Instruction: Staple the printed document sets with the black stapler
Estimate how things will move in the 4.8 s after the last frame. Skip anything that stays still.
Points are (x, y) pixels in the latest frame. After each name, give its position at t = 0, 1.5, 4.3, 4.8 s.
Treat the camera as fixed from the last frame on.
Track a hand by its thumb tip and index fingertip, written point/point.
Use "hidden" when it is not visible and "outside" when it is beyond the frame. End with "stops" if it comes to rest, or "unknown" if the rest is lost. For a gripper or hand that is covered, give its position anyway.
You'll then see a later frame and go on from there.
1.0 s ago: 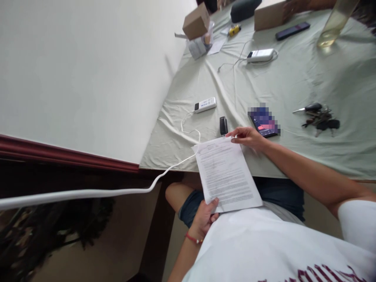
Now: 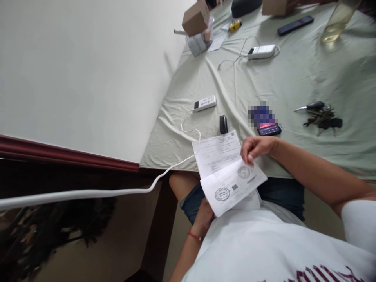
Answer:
right hand: (246, 161)/(242, 164) (233, 141)/(227, 134) (265, 185)/(257, 185) (264, 186)/(256, 186)

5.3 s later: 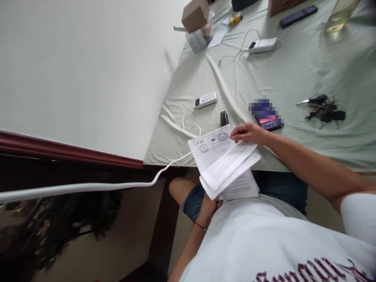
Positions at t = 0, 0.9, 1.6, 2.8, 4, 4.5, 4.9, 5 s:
right hand: (231, 139)/(231, 140) (234, 135)/(230, 132) (231, 138)/(233, 137) unknown

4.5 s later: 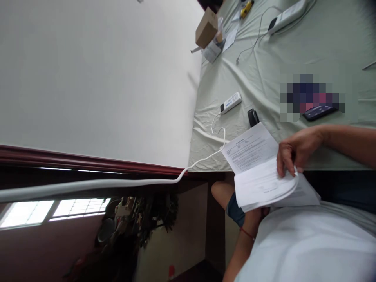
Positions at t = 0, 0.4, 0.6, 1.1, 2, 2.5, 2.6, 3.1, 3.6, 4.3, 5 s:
stack of printed documents: (264, 168) (265, 167) (265, 166) (263, 164) (262, 169) (265, 166) (264, 166) (267, 169) (271, 167) (267, 168) (278, 169)

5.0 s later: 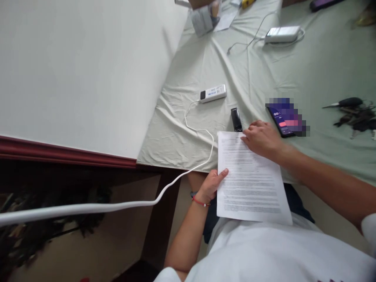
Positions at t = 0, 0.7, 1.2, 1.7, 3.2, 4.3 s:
stack of printed documents: (250, 177) (253, 178) (253, 177) (254, 176) (256, 172) (259, 170)
left hand: (229, 169)/(233, 174) (227, 166)/(232, 175) (222, 144)/(222, 146) (223, 144)/(221, 147) (230, 140)/(226, 146) (228, 143)/(228, 148)
right hand: (242, 135)/(243, 138) (241, 131)/(240, 137) (240, 131)/(239, 137) (237, 132)/(237, 137) (246, 129)/(244, 132) (227, 114)/(231, 111)

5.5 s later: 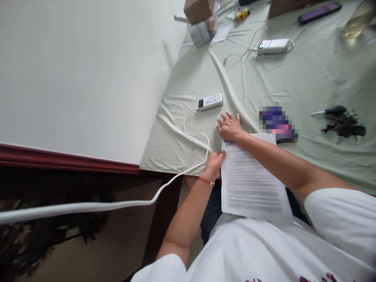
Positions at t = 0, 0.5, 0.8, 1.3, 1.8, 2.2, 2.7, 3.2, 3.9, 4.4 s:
stack of printed documents: (253, 177) (245, 181) (241, 181) (244, 176) (242, 172) (241, 170) (240, 169) (238, 172) (242, 174) (241, 175)
left hand: (229, 149)/(226, 156) (218, 159)/(217, 166) (209, 165)/(210, 170) (212, 170)/(212, 169) (235, 195)/(236, 186) (234, 195)/(234, 189) (235, 195)/(237, 196) (234, 200)/(231, 196) (237, 203)/(233, 191) (236, 203)/(232, 192)
right hand: (217, 125)/(216, 120) (233, 113)/(232, 108) (248, 133)/(246, 129) (245, 150)/(244, 149) (246, 144)/(244, 143) (244, 146)/(243, 144) (246, 144)/(243, 142) (249, 137)/(251, 139) (248, 136)/(251, 132) (247, 140)/(253, 139)

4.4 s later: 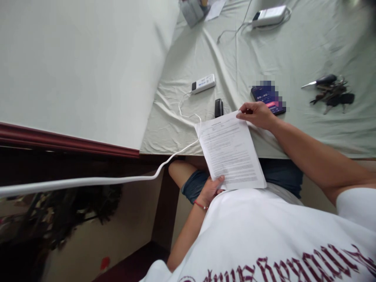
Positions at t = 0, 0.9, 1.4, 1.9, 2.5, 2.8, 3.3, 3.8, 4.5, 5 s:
stack of printed documents: (231, 151) (224, 149) (222, 145) (220, 139) (226, 139) (227, 139) (226, 142) (229, 139) (233, 144) (232, 142)
left hand: (226, 176)/(224, 170) (224, 174)/(223, 171) (217, 169)/(217, 170) (211, 166)/(212, 169) (214, 167)/(214, 169) (219, 171)/(218, 169) (221, 176)/(221, 175) (218, 170)/(218, 168) (213, 175)/(213, 176) (216, 175)/(214, 176)
right hand: (235, 117)/(242, 116) (232, 130)/(241, 128) (232, 125)/(240, 123) (241, 115)/(246, 115) (240, 112)/(248, 112) (240, 112)/(247, 112) (233, 121)/(238, 122) (237, 120)/(238, 121) (236, 126)/(237, 122) (235, 124)/(238, 121)

